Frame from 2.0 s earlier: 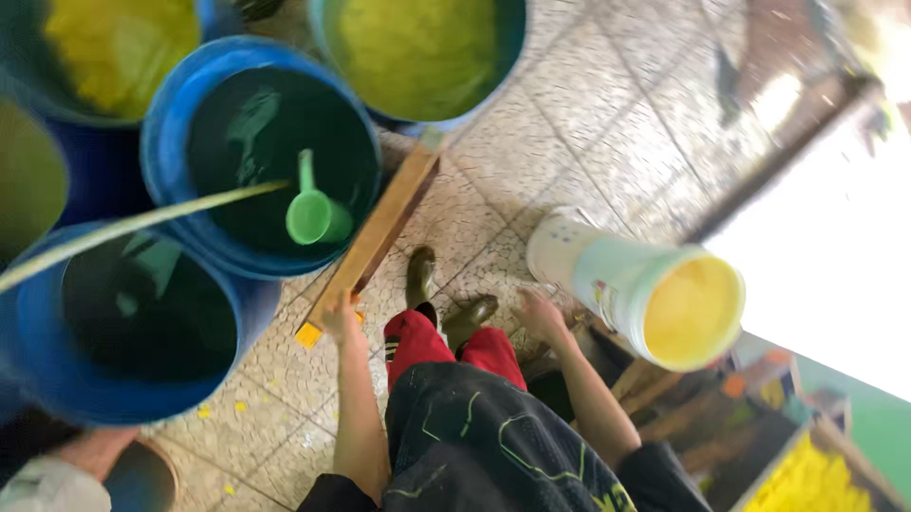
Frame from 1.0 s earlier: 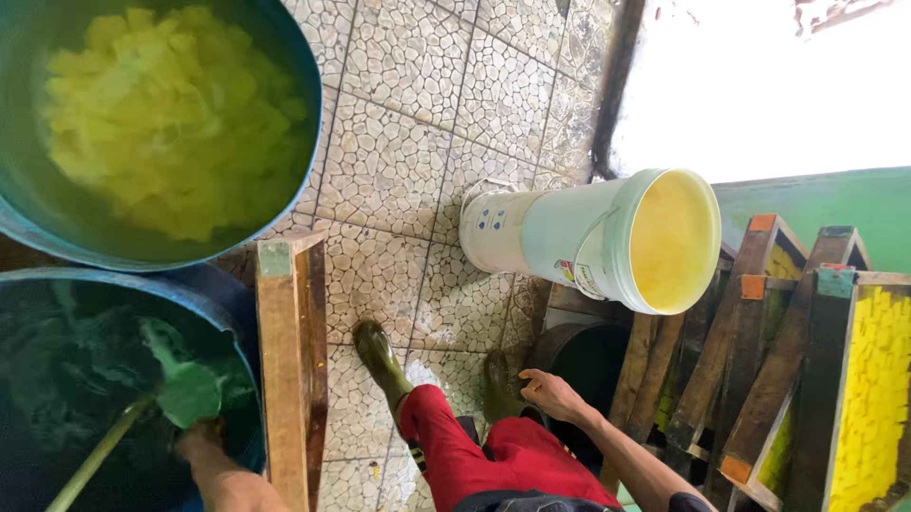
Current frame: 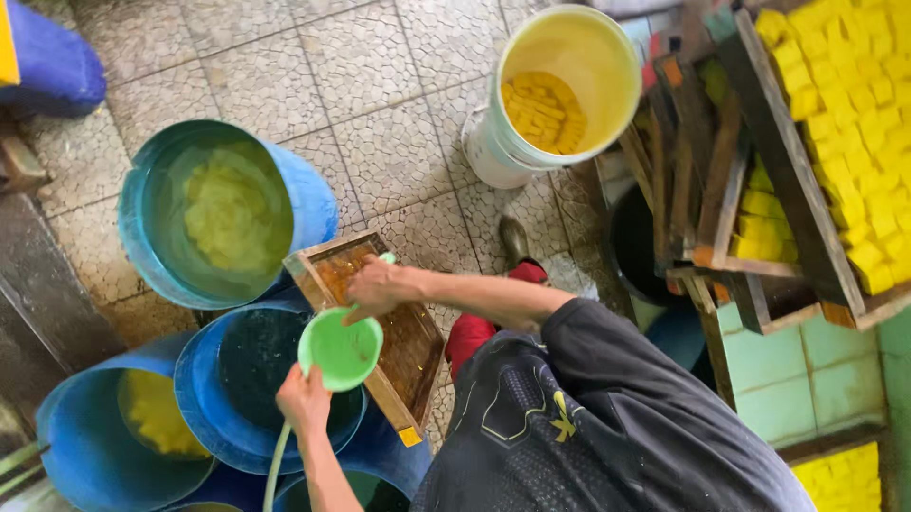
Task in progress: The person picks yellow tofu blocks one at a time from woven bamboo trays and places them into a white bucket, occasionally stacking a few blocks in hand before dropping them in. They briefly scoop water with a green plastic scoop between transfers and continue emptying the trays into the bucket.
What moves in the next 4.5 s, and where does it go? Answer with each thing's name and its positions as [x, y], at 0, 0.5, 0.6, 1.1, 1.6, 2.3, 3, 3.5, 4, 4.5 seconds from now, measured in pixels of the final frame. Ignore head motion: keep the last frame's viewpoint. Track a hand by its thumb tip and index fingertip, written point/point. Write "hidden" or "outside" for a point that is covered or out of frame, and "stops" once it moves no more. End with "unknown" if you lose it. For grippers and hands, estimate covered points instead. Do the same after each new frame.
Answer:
green plastic scoop: [340, 347] [519, 141] [547, 111] [543, 95] [542, 93] [544, 54] [243, 180] [263, 231] [275, 213] [364, 256]
left hand: [317, 359]/[318, 359] [444, 183]/[439, 173] [462, 199]/[458, 193] [461, 301]/[462, 305] [470, 302]/[470, 306] [463, 300]/[464, 304] [388, 391]/[371, 399] [399, 417]/[398, 421] [405, 414]/[407, 413] [480, 405]/[481, 403]
right hand: [345, 328]/[362, 304] [548, 152]/[569, 166] [569, 126]/[586, 143] [544, 92]/[544, 105] [537, 99]/[535, 102] [561, 91]/[560, 80] [279, 221]/[279, 208] [252, 251]/[263, 237] [287, 225]/[313, 244] [356, 295]/[361, 296]

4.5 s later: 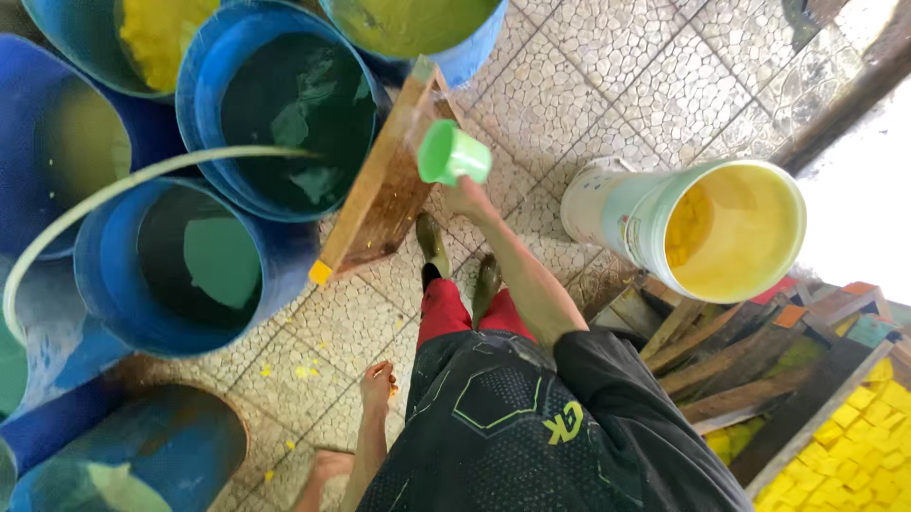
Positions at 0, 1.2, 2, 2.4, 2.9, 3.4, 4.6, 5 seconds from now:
green plastic scoop: [454, 154] [566, 201] outside outside outside outside hidden hidden
wood-framed bamboo tray of yellow tofu: [854, 462] [854, 462] [854, 462] [854, 462] [854, 462] [854, 462] outside outside
broken yellow tofu piece: hidden hidden [403, 295] [508, 232] [650, 405] [649, 460] [660, 397] [691, 391]
left hand: [396, 344]/[395, 343] [404, 357]/[404, 356] [430, 263]/[432, 273] [539, 223]/[538, 223] [644, 404]/[660, 403] [646, 459]/[656, 460] [681, 425]/[655, 395] [715, 447]/[694, 407]
right hand: [433, 177]/[432, 181] [546, 207]/[541, 204] [538, 206]/[543, 188] [714, 422]/[718, 406] outside outside outside outside

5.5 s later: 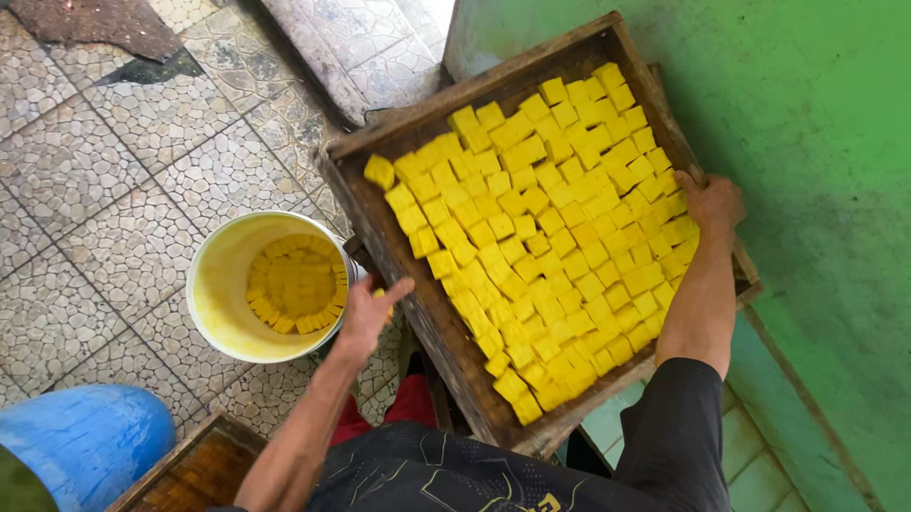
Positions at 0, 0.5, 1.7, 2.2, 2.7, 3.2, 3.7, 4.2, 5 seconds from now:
wood-framed bamboo tray of yellow tofu: [534, 235] [530, 228] [535, 255] [532, 261] [536, 232] stops
broken yellow tofu piece: [384, 303] [377, 300] hidden hidden [379, 289] [540, 399] [523, 400] stops
stack of yellow tofu blocks: hidden hidden hidden hidden hidden [678, 263] [638, 267] [540, 314] [493, 314]
left hand: [411, 284]/[401, 277] [398, 272]/[394, 281] [486, 79]/[470, 85] [396, 292]/[379, 261] [400, 253]/[395, 246] [528, 412]/[544, 389] [524, 353]/[529, 340] [544, 293]/[549, 292] [473, 294]/[506, 299]
right hand: [670, 169]/[699, 185] [678, 213]/[704, 225] [588, 415]/[599, 433] [553, 427]/[577, 436] [632, 366]/[635, 373] [678, 253]/[694, 250] [631, 266]/[650, 253] [621, 249]/[638, 230] [625, 236]/[643, 229]

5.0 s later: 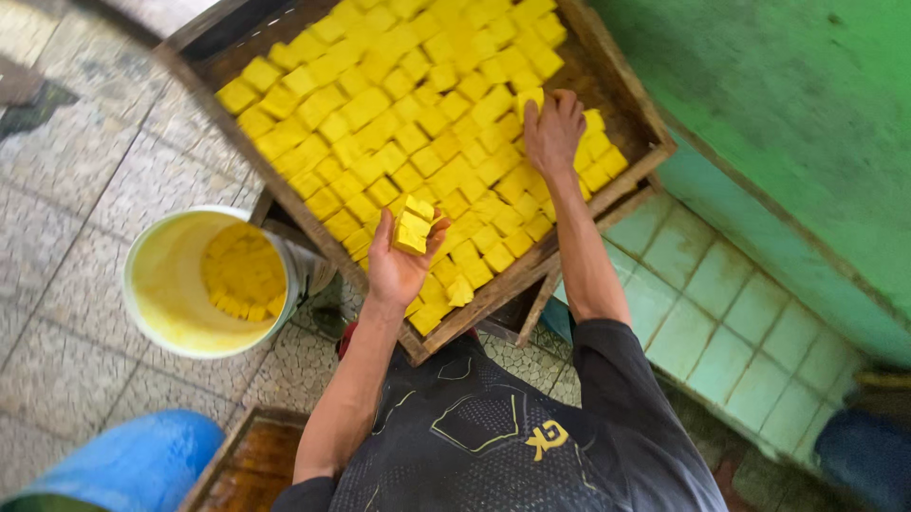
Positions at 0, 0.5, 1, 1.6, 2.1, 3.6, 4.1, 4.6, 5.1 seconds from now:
stack of yellow tofu blocks: [413, 226] [302, 237] [222, 271] hidden hidden hidden hidden hidden hidden
stack of yellow tofu blocks: hidden hidden hidden hidden hidden [469, 244] [435, 269] [417, 260] [363, 225]
left hand: [382, 213]/[420, 207] [245, 234]/[294, 194] [207, 357]/[237, 332] [213, 422]/[229, 403] [196, 330]/[216, 315] [460, 222]/[472, 221] [425, 251]/[440, 245] [398, 244]/[427, 238] [283, 224]/[339, 199]
right hand: [526, 100]/[543, 85] [309, 286]/[281, 231] [207, 284]/[211, 262] [242, 252]/[220, 239] [518, 101]/[527, 93] [529, 154]/[545, 130] [510, 157]/[526, 138] [506, 123]/[523, 111] [394, 239]/[401, 188]

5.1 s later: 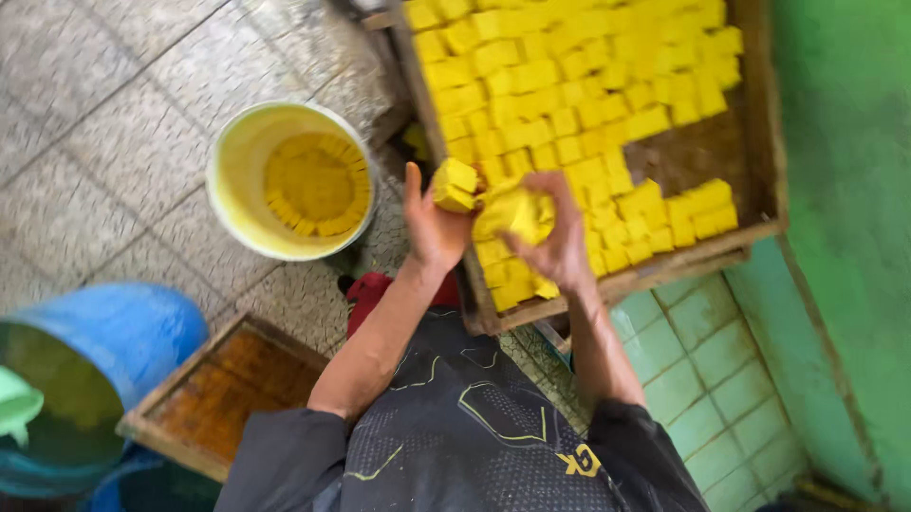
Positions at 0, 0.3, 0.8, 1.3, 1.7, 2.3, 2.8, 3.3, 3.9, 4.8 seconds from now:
stack of yellow tofu blocks: [481, 199] [360, 214] [273, 159] [277, 157] hidden hidden hidden hidden hidden hidden
stack of yellow tofu blocks: hidden hidden hidden hidden hidden [628, 223] [606, 194] [347, 225] [378, 229] [287, 174]
left hand: [405, 169]/[466, 166] [311, 188]/[365, 170] [232, 281]/[244, 271] [226, 309]/[235, 299] [257, 243]/[268, 230] [461, 248]/[468, 235] [489, 240]/[495, 226] [331, 208]/[352, 188] [358, 211]/[385, 211] [235, 216]/[269, 199]
right hand: [505, 223]/[534, 179] [352, 229]/[382, 162] [249, 141]/[262, 118] [258, 154]/[268, 136] [551, 181]/[556, 162] [627, 231]/[646, 218] [583, 209]/[614, 189] [330, 247]/[334, 189] [630, 172]/[656, 165] [279, 183]/[287, 156]

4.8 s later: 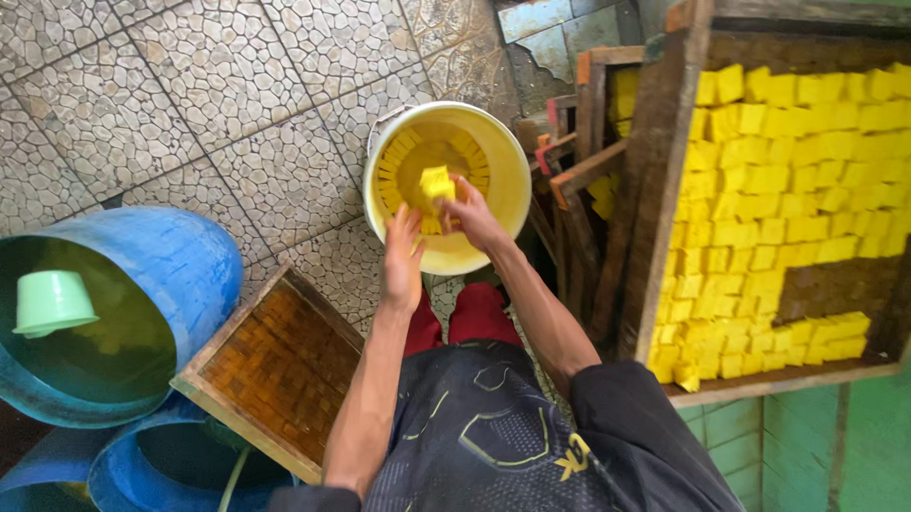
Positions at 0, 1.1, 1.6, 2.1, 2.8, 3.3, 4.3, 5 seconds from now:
stack of yellow tofu blocks: hidden hidden [826, 323] [793, 322] [666, 357] [656, 339] [685, 323] [506, 242]
left hand: [387, 224]/[408, 204] [458, 271]/[479, 257] [590, 334]/[595, 320] [656, 354]/[661, 341] [674, 334]/[685, 346] [656, 318]/[668, 318] [660, 283]/[707, 293] [478, 210]/[506, 184]
right hand: [432, 196]/[437, 164] [847, 309]/[865, 304] [827, 324]/[840, 320] [789, 323]/[807, 313] [762, 325]/[777, 317] [732, 337]/[749, 323] [737, 312]/[763, 309] [498, 234]/[514, 188]

